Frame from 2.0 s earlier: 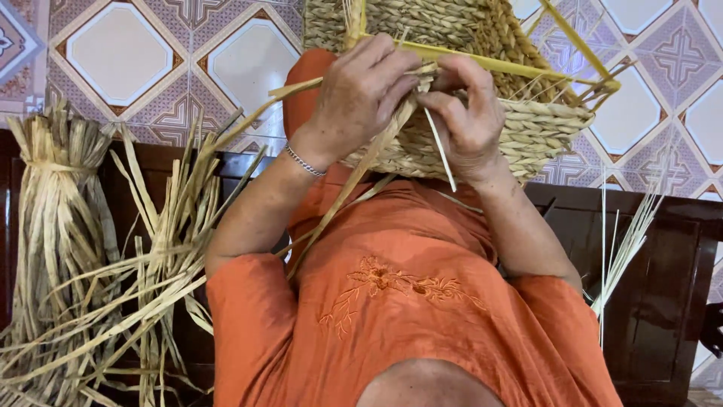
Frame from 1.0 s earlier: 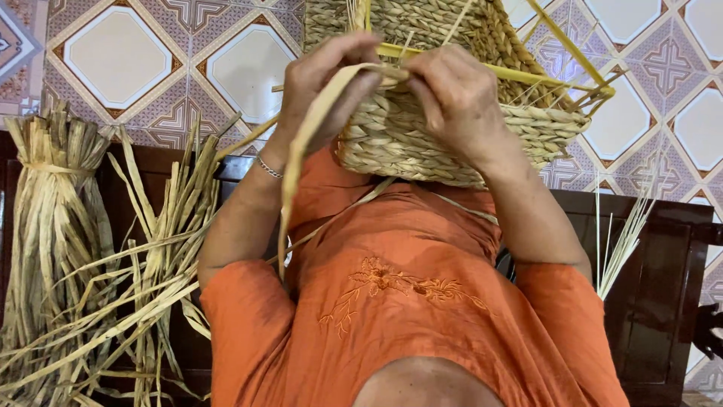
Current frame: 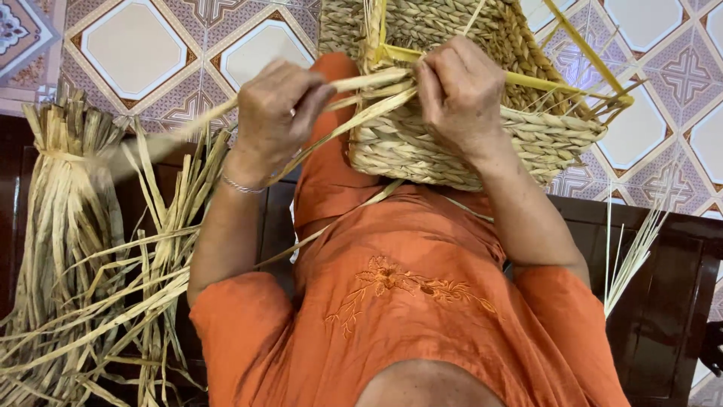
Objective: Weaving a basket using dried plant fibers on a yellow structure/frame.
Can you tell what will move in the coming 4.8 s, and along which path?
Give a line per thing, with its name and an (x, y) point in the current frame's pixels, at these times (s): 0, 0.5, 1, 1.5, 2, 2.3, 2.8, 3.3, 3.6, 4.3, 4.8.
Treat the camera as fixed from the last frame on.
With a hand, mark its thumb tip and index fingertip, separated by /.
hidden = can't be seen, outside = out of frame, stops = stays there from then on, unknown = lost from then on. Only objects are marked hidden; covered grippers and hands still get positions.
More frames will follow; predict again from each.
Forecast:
woven basket with yellow frame: (465, 90) (461, 87) (459, 88) (450, 86) (454, 87) (452, 86) (453, 83) (450, 85) (444, 88) (454, 87) (453, 91)
left hand: (326, 81)/(316, 76) (323, 101)/(303, 87) (131, 116)/(124, 112) (262, 105)/(242, 93) (389, 126)/(387, 100) (361, 51)/(369, 42) (379, 52)/(393, 46) (299, 15)/(301, 13) (240, 35)/(234, 37) (171, 43)/(142, 39) (342, 58)/(341, 66)
right hand: (419, 62)/(428, 69) (407, 52)/(407, 43) (398, 82)/(396, 74) (388, 92)/(405, 91) (404, 85)/(393, 67) (400, 83)/(387, 62) (391, 90)/(397, 90) (430, 78)/(433, 92) (417, 100)/(438, 97) (402, 69)/(402, 51) (406, 72)/(403, 59)

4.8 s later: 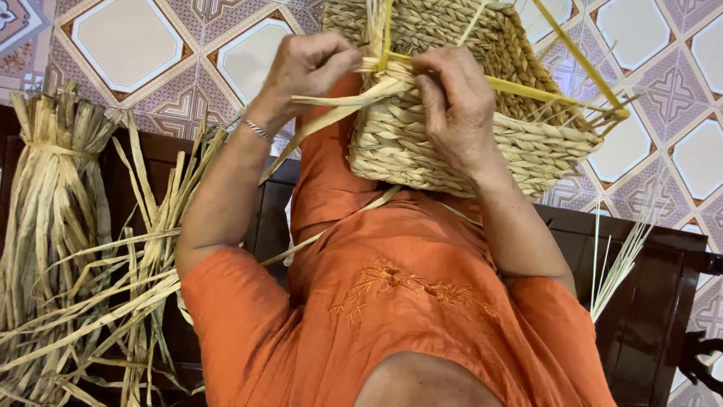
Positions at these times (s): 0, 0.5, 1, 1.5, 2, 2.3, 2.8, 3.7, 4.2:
woven basket with yellow frame: (463, 96) (468, 93) (459, 90) (475, 86) (450, 51) (441, 44) (434, 58) (431, 63) (442, 54)
left hand: (354, 58)/(352, 65) (371, 135)/(365, 46) (359, 41)/(368, 49) (321, 24)/(329, 22) outside (298, 11)/(270, 0) (310, 53)/(272, 30) (524, 88)/(523, 85) (525, 118)/(552, 103)
right hand: (419, 75)/(416, 62) (421, 70)/(423, 50) (387, 60)/(385, 35) (434, 29)/(434, 25) outside (633, 31)/(642, 28) (595, 79)/(594, 62) (568, 87)/(574, 81) (552, 80)/(558, 76)

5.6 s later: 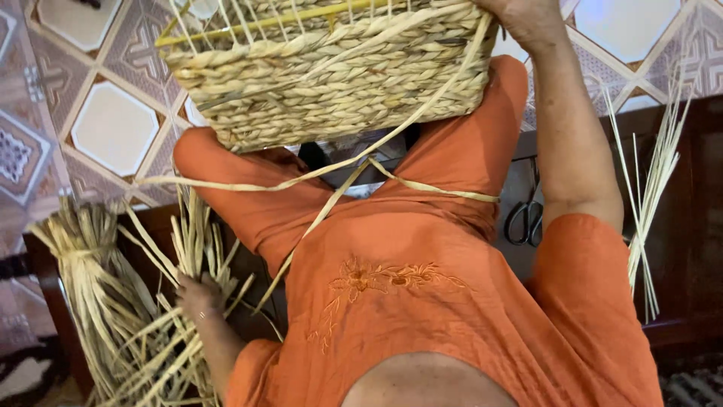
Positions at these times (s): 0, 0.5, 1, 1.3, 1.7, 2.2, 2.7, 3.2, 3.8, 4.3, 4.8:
long dried fiber strand: hidden hidden (184, 257) (193, 261) (163, 232) (272, 85) (281, 73) (285, 108) (297, 127) (304, 159) (316, 144)
left hand: (185, 260)/(153, 259) (196, 284)/(188, 282) (186, 267)/(174, 265) (184, 264)/(175, 268) (169, 198)/(162, 179) (431, 38)/(425, 23) (438, 27)/(445, 17) (391, 38)/(398, 44) (445, 16)/(442, 13) (412, 72)/(395, 35) (315, 89)/(311, 94)
right hand: outside/(487, 0) (464, 7)/outside (466, 5)/outside (458, 17)/(461, 8) (461, 8)/outside (466, 28)/(474, 23) (471, 6)/(479, 7) (458, 11)/(452, 6) (465, 10)/(460, 6) (458, 16)/(453, 18) (444, 2)/(458, 5)

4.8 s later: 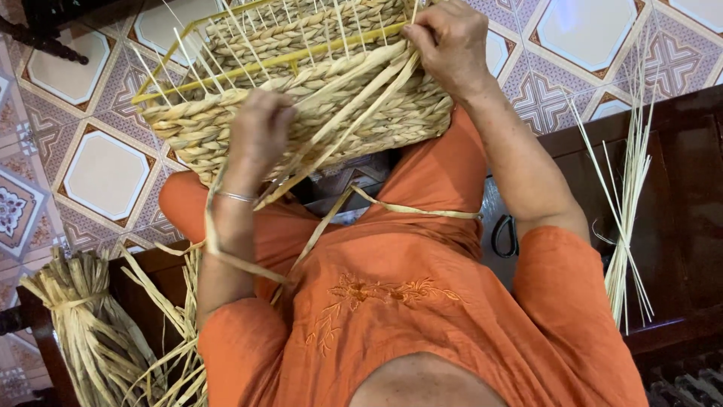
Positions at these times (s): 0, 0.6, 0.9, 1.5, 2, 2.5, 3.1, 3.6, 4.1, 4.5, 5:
long dried fiber strand: (296, 164) (279, 167) (263, 120) (262, 116) (255, 147) (241, 130) (250, 149) (252, 139) (254, 150) (251, 157) (250, 155)
left hand: (292, 112)/(288, 117) (346, 120)/(347, 113) (340, 66)/(345, 60) (396, 75)/(396, 80) (327, 86)/(321, 86) (362, 114)/(344, 100) (356, 83)/(364, 47) (384, 97)/(382, 86) (318, 87)/(316, 81) (348, 115)/(322, 85) (344, 91)/(348, 83)
right hand: (404, 25)/(417, 27) (420, 53)/(403, 43) (402, 52)/(404, 46) (406, 41)/(402, 36) (395, 32)/(398, 35) (380, 32)/(372, 29) (393, 49)/(386, 41) (382, 47)/(374, 28) (373, 41)/(383, 46) (368, 33)/(367, 23) (368, 55)/(364, 44)

